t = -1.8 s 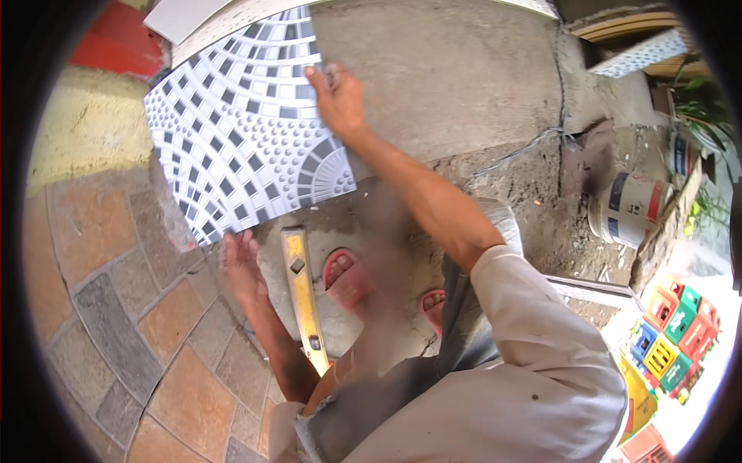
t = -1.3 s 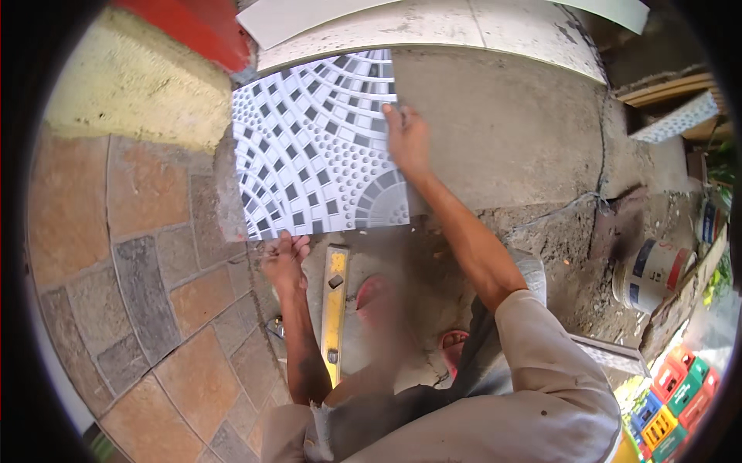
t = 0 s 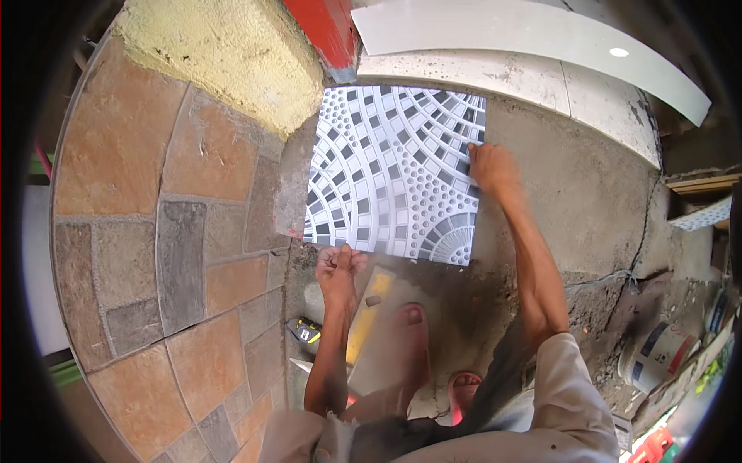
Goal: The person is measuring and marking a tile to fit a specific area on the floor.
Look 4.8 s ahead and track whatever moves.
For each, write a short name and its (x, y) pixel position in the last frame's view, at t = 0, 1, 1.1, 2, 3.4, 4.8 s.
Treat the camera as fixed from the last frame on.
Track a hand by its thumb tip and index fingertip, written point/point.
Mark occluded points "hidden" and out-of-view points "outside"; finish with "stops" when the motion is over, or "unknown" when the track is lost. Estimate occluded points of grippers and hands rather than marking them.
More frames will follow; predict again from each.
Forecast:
patterned square tile: (397, 171) (365, 199) (380, 192) (447, 169) (365, 188) (352, 153)
left hand: (343, 241)/(343, 245) (291, 238)/(294, 240) (302, 230)/(304, 234) (354, 224)/(356, 224) (267, 272)/(273, 261) (267, 233)/(268, 232)
right hand: (471, 142)/(479, 154) (436, 268)/(433, 227) (447, 267)/(448, 224) (505, 249)/(488, 251) (474, 280)/(454, 285) (453, 245)/(437, 239)

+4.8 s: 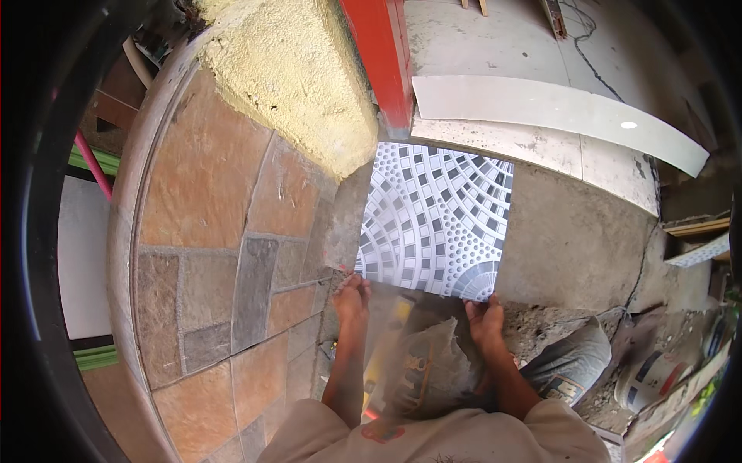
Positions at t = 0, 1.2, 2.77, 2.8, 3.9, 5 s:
patterned square tile: (436, 219) (409, 226) (433, 207) (431, 209) (442, 208) (427, 216)
left hand: (357, 270)/(358, 269) (349, 284)/(342, 273) (363, 264)/(362, 259) (362, 265)/(361, 259) (365, 258)/(364, 256) (354, 269)/(353, 268)
right hand: (495, 290)/(484, 286) (474, 298)/(464, 293) (496, 278)/(484, 276) (495, 278)/(483, 275) (500, 278)/(491, 277) (489, 229)/(491, 228)

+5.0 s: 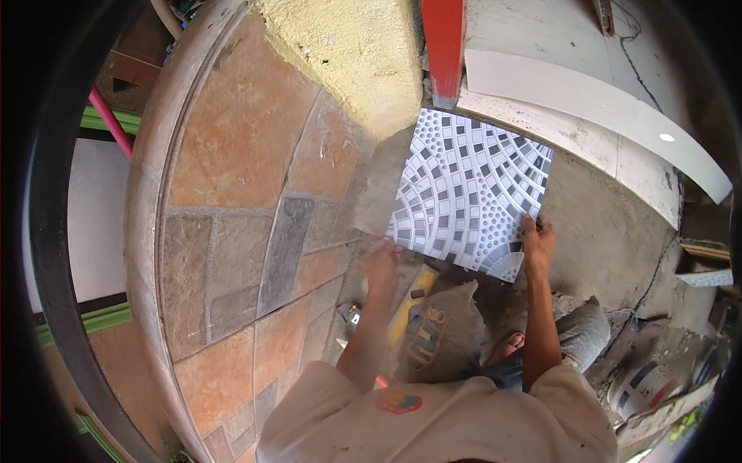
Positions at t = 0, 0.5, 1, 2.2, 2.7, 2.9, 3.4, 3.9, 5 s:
bent dark metal rod: (540, 225) (549, 222) (548, 218) (517, 226) (514, 233) (503, 242) (473, 262) (443, 282) (483, 259)
left hand: (391, 237)/(391, 235) (403, 228)/(402, 226) (399, 227)/(400, 225) (379, 233)/(381, 236) (380, 244)/(379, 248) (368, 278)/(357, 276) (345, 338)/(340, 333) (375, 376)/(370, 381) (370, 326)/(371, 322)
right hand: (528, 213)/(529, 212) (535, 209)/(546, 202) (536, 205)/(547, 195) (502, 215)/(529, 209) (498, 221)/(522, 216) (500, 223)/(525, 214) (493, 234)/(514, 224) (432, 275)/(437, 264) (473, 250)/(473, 248)

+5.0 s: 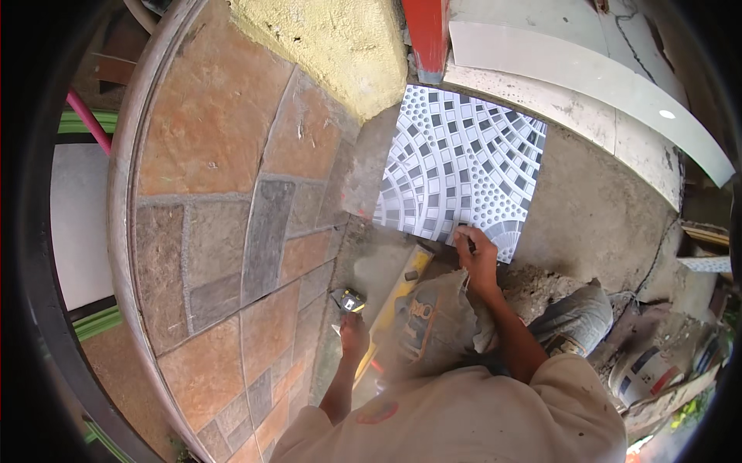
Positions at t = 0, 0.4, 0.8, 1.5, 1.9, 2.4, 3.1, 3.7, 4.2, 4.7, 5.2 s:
patterned square tile: (461, 170) (461, 170) (461, 170) (464, 170) (460, 169) (436, 196) (455, 188) (474, 175) (475, 180) (484, 181) (481, 173)
orange pencil: hidden hidden hidden (357, 251) (358, 231) (332, 267) (350, 262) (364, 243) (340, 306) (326, 346) hidden
bent dark metal rod: (470, 241) (484, 254) hidden hidden hidden (517, 231) (537, 224) (546, 210) (542, 212) hidden hidden
left hand: (358, 315)/(359, 311) (391, 324)/(375, 312) (368, 335)/(352, 330) (369, 241)/(367, 243) (375, 219)/(372, 223) (345, 249)/(338, 258) (362, 244)/(360, 249) (383, 226)/(379, 232) (379, 230)/(375, 237) (331, 337)/(327, 336) (345, 378)/(338, 378)
right hand: (458, 231)/(459, 229) (471, 238)/(471, 252) (419, 278)/(424, 275) (486, 225)/(506, 219) (515, 183)/(525, 195) (511, 210)/(506, 225) (537, 206)/(528, 220) (540, 195)/(540, 209) (534, 198)/(536, 210) (491, 219)/(501, 223) (452, 265)/(458, 258)

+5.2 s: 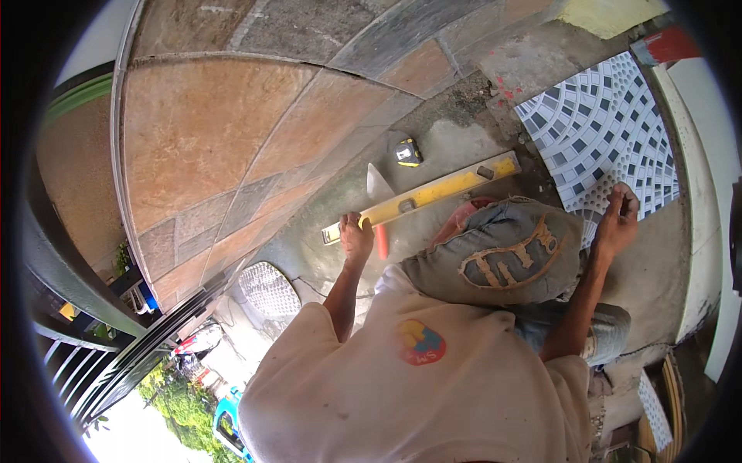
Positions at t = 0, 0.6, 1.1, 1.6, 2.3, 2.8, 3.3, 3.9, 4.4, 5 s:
yellow and black tape measure: (407, 153) (476, 126) (606, 131) (653, 132) (650, 95) (641, 87) (640, 82) stops
orange pencil: hidden hidden (587, 93) (573, 23) (582, 30) (569, 27) (554, 33) (537, 5) (546, 8) (559, 20)
left hand: (366, 215)/(358, 210) (498, 129)/(488, 115) (616, 108)/(616, 105) (591, 0)/outside outside/(596, 4) outside/(582, 4) (561, 31)/(564, 31) (561, 10)/(565, 21) (556, 11)/(557, 9) (575, 30)/(581, 39)
right hand: (619, 184)/(618, 182) (552, 158)/(566, 141) (607, 116)/(619, 100) (652, 115)/(652, 114) (653, 78)/(652, 83) (642, 68)/(642, 72) (639, 62)/(642, 70) (640, 63)/(640, 67) (638, 61)/(636, 65) (645, 63)/(646, 69)

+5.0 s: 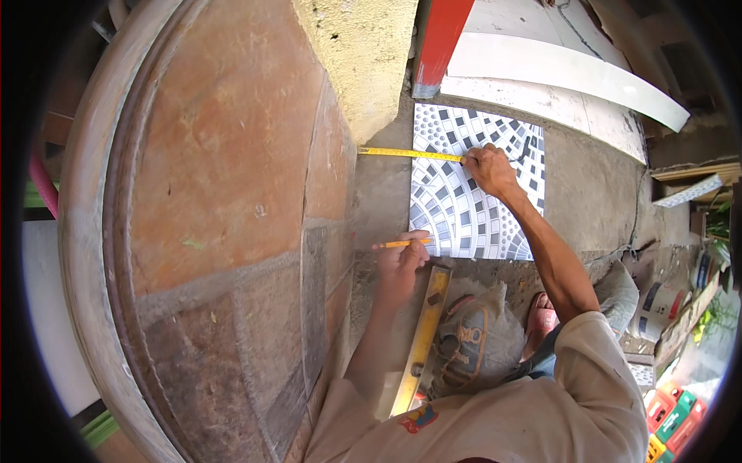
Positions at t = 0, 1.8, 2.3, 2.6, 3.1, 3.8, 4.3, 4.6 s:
yellow spirit level: (422, 341) (422, 341) (422, 341) (422, 341) (422, 341) (422, 341) (429, 348) (435, 315)
yellow and black tape measure: (473, 161) (541, 143) (540, 142) (540, 143) (540, 143) (572, 163) (587, 207) (583, 198)
orange pencil: (400, 243) (466, 110) (467, 107) (467, 109) (468, 105) (443, 274) hidden hidden
left hand: (417, 239)/(425, 234) (479, 111)/(475, 117) (480, 109)/(474, 114) (479, 110)/(474, 116) (481, 105)/(475, 110) (449, 259)/(445, 256) (453, 355)/(443, 349) (482, 322)/(460, 323)
right hand: (467, 154)/(470, 153) (537, 137)/(537, 136) (536, 139)/(536, 135) (536, 139)/(536, 136) (537, 139)/(537, 136) (566, 156)/(565, 159) (580, 187)/(579, 194) (578, 193)/(581, 188)

